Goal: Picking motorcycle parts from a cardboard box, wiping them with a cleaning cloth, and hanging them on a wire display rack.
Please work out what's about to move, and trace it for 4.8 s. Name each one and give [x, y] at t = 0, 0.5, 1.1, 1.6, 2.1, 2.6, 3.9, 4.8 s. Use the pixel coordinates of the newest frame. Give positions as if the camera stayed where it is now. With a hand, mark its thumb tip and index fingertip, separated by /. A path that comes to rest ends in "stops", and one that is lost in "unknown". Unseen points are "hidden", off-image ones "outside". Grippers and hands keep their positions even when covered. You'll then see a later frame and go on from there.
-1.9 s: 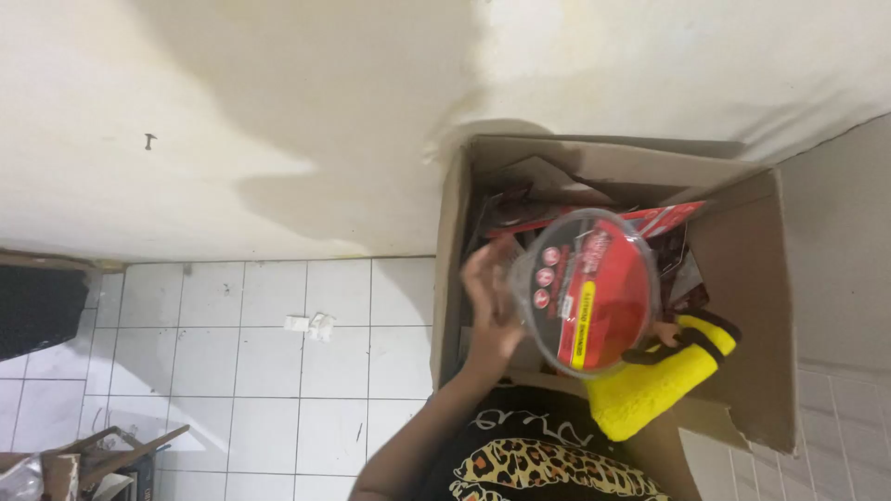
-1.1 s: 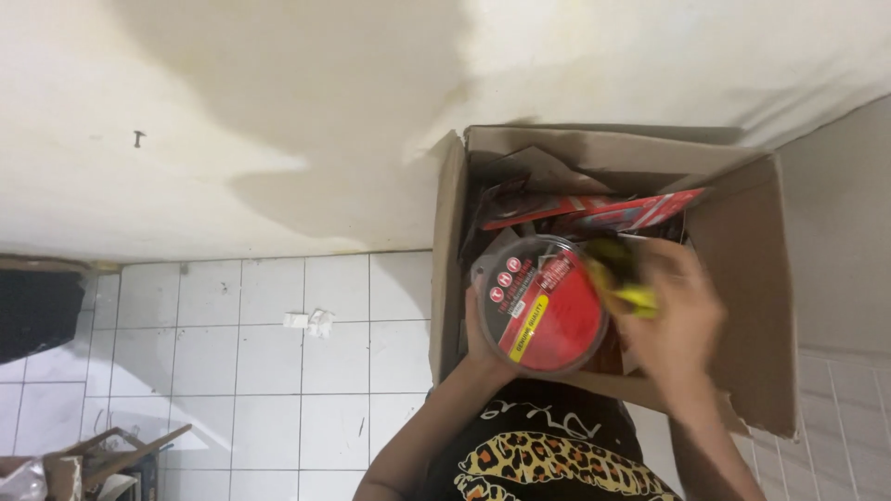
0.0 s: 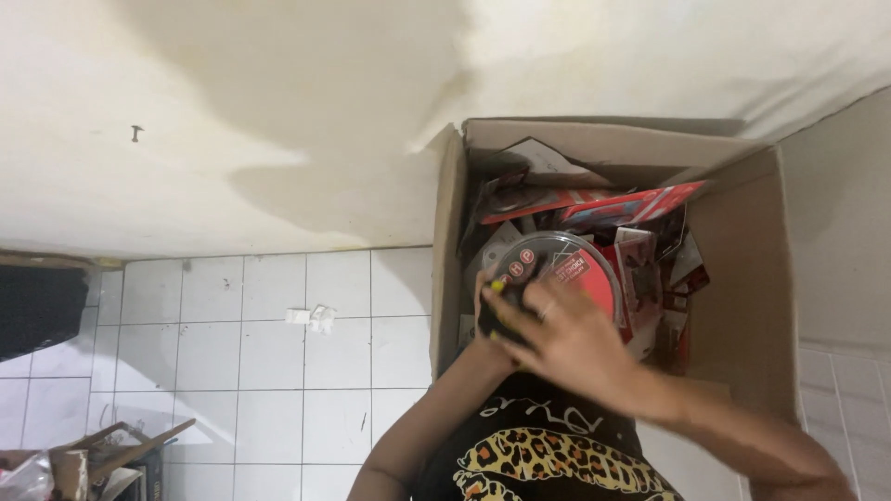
round clear package of brake shoes with red label: [554, 299] [560, 298] [561, 295] [554, 282] [560, 284] [559, 288] [557, 285] [555, 280]
yellow and black cleaning cloth: [507, 315] [539, 238] [544, 243] [532, 267] [510, 290] [520, 261] [547, 219] [504, 281]
right hand: [495, 332]/[490, 300] [527, 266]/[524, 227] [538, 262]/[538, 233] [524, 297]/[522, 264] [508, 320]/[507, 288] [514, 284]/[515, 252] [537, 231]/[548, 201] [500, 277]/[510, 252]

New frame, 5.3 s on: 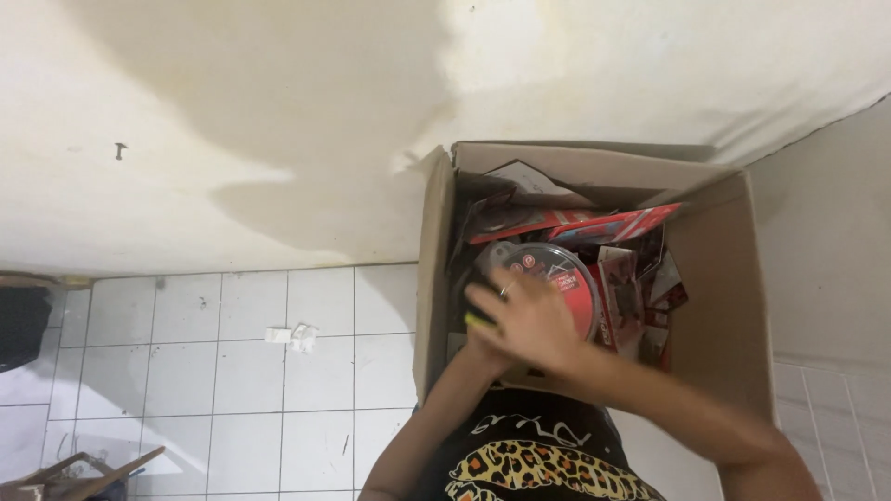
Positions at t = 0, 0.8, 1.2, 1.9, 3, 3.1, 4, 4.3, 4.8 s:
yellow and black cleaning cloth: [484, 309] [503, 314] [503, 307] [569, 257] [497, 300] [533, 260] [566, 262] [512, 303] [545, 339]
left hand: [531, 284]/[511, 277] [481, 273]/[519, 281] [489, 277]/[527, 282] [490, 273]/[527, 277] [487, 281]/[525, 276] [488, 281]/[526, 276] [496, 280]/[530, 281] [475, 299]/[505, 299] [491, 279]/[514, 281]
right hand: [489, 284]/[497, 255] [493, 318]/[499, 290] [499, 317]/[501, 289] [541, 277]/[552, 250] [496, 323]/[496, 291] [518, 284]/[524, 255] [549, 286]/[556, 248] [511, 329]/[517, 292] [548, 367]/[554, 336]

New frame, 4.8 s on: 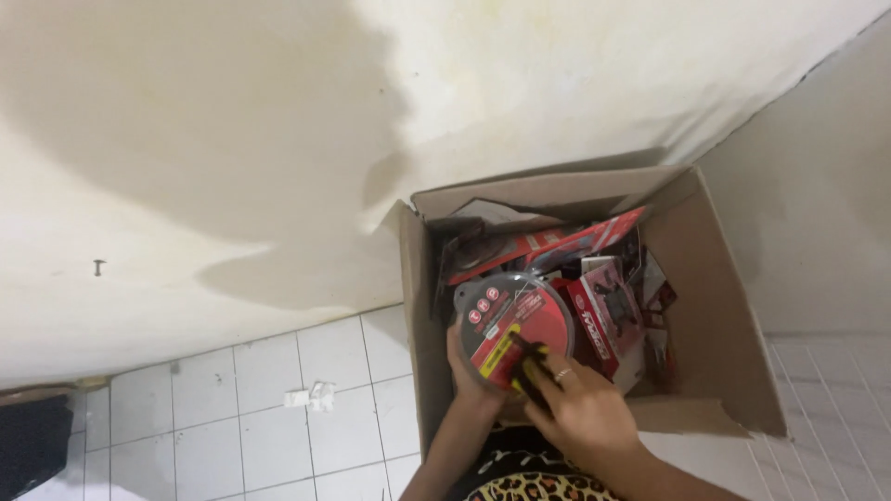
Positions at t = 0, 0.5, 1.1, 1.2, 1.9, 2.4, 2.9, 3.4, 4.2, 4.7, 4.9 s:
round clear package of brake shoes with red label: [517, 331] [514, 336] [528, 336] [522, 342] [517, 339] [534, 338] [531, 339] [510, 335] [530, 343] [519, 358] [491, 343]
yellow and black cleaning cloth: [529, 367] [516, 362] [501, 325] [521, 292] [513, 294] [487, 331] [471, 378] [524, 343] [491, 343] [512, 362] [525, 346]
left hand: [468, 316]/[491, 313] [460, 325]/[487, 315] [461, 320]/[500, 318] [460, 315]/[505, 308] [454, 321]/[488, 314] [477, 323]/[505, 317] [470, 324]/[494, 324] [454, 319]/[485, 314] [471, 336]/[492, 328] [473, 357]/[498, 338] [442, 351]/[477, 323]
right hand: [537, 396]/[536, 363] [521, 386]/[524, 352] [499, 349]/[498, 323] [521, 321]/[519, 298] [504, 336]/[499, 300] [489, 350]/[483, 322] [464, 395]/[468, 365] [513, 361]/[518, 336] [490, 359]/[493, 332] [506, 373]/[507, 336] [505, 372]/[526, 318]

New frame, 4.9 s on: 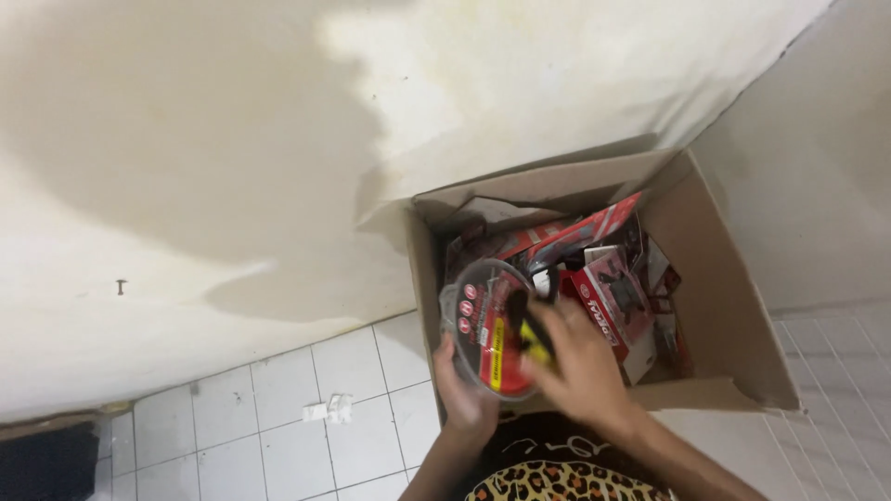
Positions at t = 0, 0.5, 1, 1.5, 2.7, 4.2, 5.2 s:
round clear package of brake shoes with red label: [501, 330] [554, 318] [509, 313] [493, 306] [513, 310] [553, 329] [528, 320]
yellow and black cleaning cloth: [535, 331] [601, 413] [612, 318] [579, 341] [566, 322] [552, 362] [525, 275]
left hand: [454, 339]/[486, 311] [482, 336]/[472, 278] [465, 324]/[486, 296] [420, 311]/[462, 279] [450, 294]/[485, 286] [503, 301]/[530, 295] [460, 279]/[497, 280]
right hand: [517, 357]/[534, 305] [586, 387]/[588, 314] [628, 299]/[613, 293] [583, 339]/[574, 315] [566, 348]/[561, 313] [529, 412]/[516, 388] [510, 318]/[491, 290]

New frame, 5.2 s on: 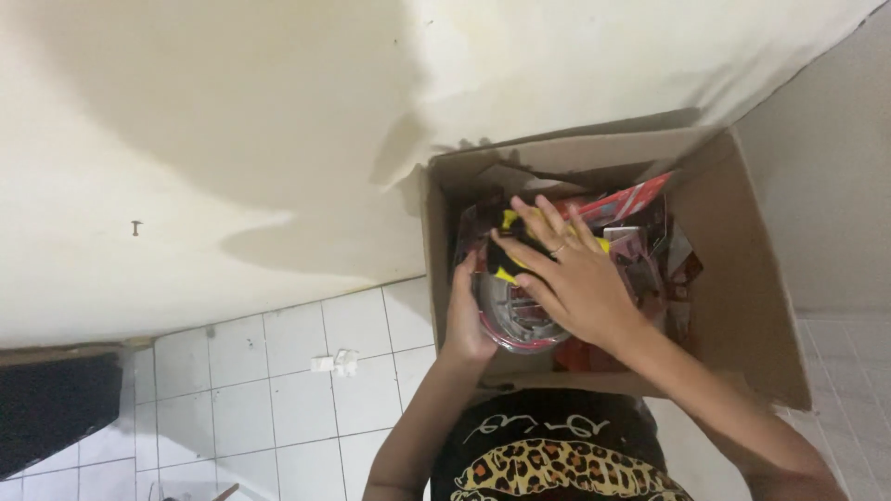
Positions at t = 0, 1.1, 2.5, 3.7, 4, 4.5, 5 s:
round clear package of brake shoes with red label: [530, 292] [540, 302] [495, 257] [513, 263] [521, 283] [503, 282] [488, 261]
yellow and black cleaning cloth: [532, 245] [541, 271] [529, 285] [506, 298] [545, 241] [595, 305] [473, 315]
left hand: [465, 245]/[504, 250] [506, 258]/[515, 316] [430, 294]/[476, 289] [466, 286]/[494, 296] [485, 304]/[498, 341] [421, 245]/[450, 224] [419, 268]/[451, 250]
right hand: [512, 287]/[496, 258] [521, 310]/[523, 285] [509, 320]/[514, 306] [503, 328]/[505, 269] [559, 233]/[546, 204] [540, 301]/[573, 270] [472, 322]/[451, 258]

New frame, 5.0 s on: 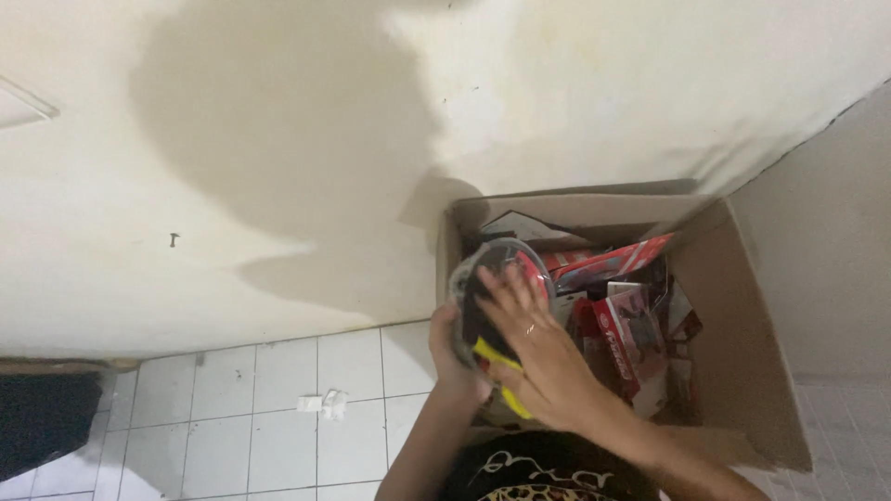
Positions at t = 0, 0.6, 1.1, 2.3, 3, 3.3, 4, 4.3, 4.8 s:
round clear package of brake shoes with red label: [507, 303] [532, 324] [541, 324] [534, 312] [555, 318] [537, 320] [537, 290] [555, 308] [539, 322]
yellow and black cleaning cloth: [496, 348] [559, 294] [562, 278] [568, 299] [524, 309] [542, 318] [575, 364] [620, 385] [599, 318]
left hand: [441, 304]/[471, 290] [487, 288]/[520, 284] [505, 277]/[539, 282] [490, 287]/[525, 274] [494, 291]/[531, 295] [492, 288]/[524, 282] [470, 291]/[502, 258] [524, 326]/[519, 280] [472, 308]/[511, 292]
right hand: [494, 355]/[478, 294] [544, 297]/[537, 246] [548, 303]/[549, 250] [556, 290]/[558, 236] [522, 343]/[514, 287] [538, 343]/[544, 284] [558, 351]/[569, 302] [623, 311]/[605, 288] [615, 304]/[600, 269]

